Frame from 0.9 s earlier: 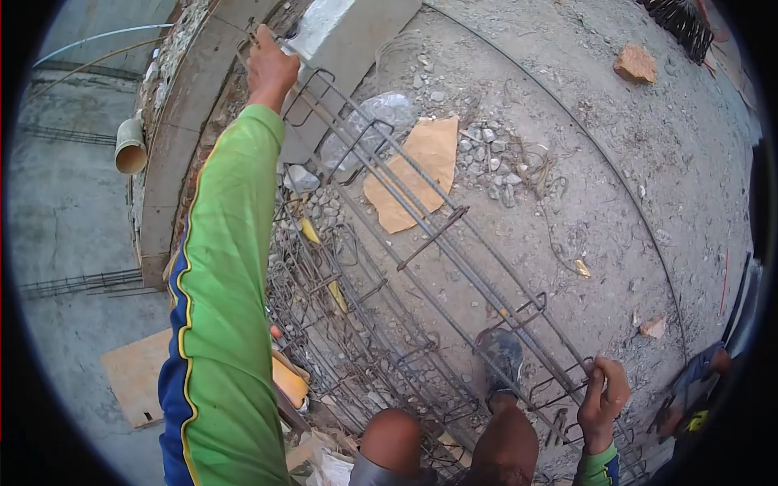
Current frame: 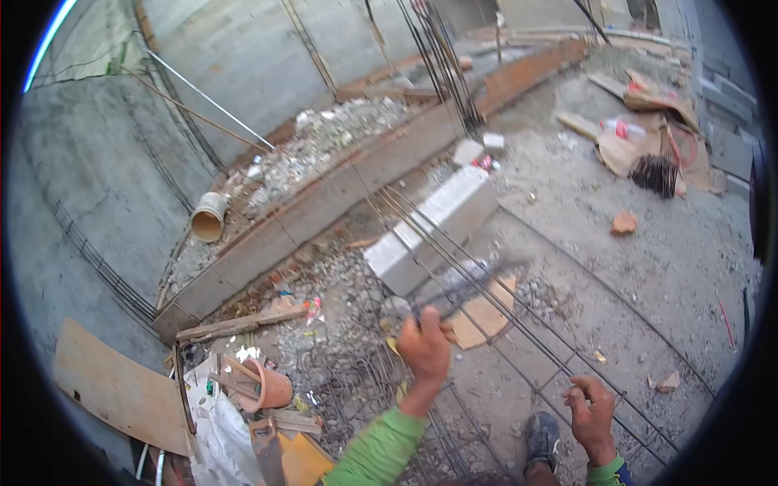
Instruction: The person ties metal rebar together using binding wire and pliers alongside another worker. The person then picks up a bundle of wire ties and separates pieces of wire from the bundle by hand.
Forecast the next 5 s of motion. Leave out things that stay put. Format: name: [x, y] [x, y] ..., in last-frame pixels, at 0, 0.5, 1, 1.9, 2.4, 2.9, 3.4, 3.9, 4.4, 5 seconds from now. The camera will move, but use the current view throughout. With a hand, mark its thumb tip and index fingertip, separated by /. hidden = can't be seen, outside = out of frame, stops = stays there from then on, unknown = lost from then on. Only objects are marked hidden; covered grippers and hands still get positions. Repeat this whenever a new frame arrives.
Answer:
bundle of grey wire ties: [459, 295] hidden hidden outside [506, 461] [540, 459] [563, 467] [577, 468] [604, 454] [554, 418]

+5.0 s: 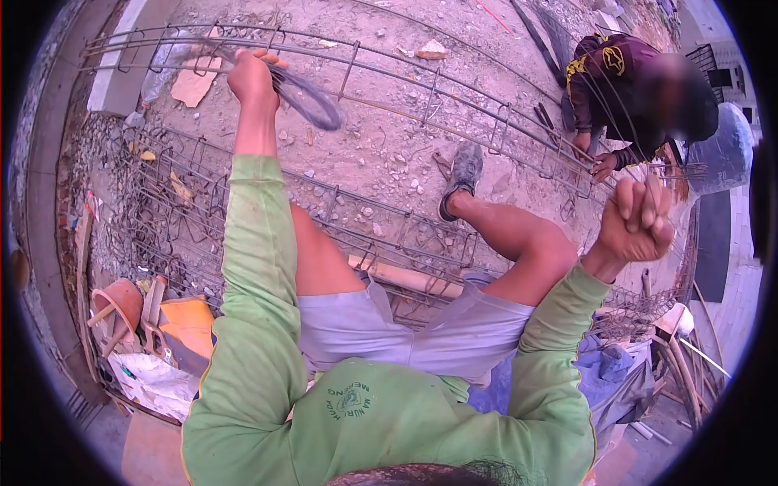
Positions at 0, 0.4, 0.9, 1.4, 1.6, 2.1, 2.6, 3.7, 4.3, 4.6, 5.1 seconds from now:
bundle of grey wire ties: [275, 75] [346, 90] [394, 79] stops
single thin binding wire strand: [596, 168] [650, 181] [534, 126] [382, 79] [339, 85] [314, 117] [309, 117] [325, 89] [375, 76] [453, 116] [431, 106]
left hand: [248, 49]/[272, 50] [353, 55]/[356, 71] [391, 54]/[378, 50] [310, 27]/[320, 14] [221, 39]/[214, 30] [184, 67]/[161, 52] [185, 66]/[167, 62] [227, 50]/[210, 41] [220, 58]/[245, 38] [391, 157]/[391, 158] [395, 60]/[405, 51]
right hand: [662, 237]/[657, 238] [694, 234]/[687, 232] [563, 170]/[561, 163] [453, 129]/[449, 123] [464, 125]/[462, 124] [457, 165]/[451, 169] [455, 166]/[443, 157] [440, 132]/[432, 122] [497, 112]/[486, 113] [517, 100]/[507, 100] [465, 125]/[455, 122]

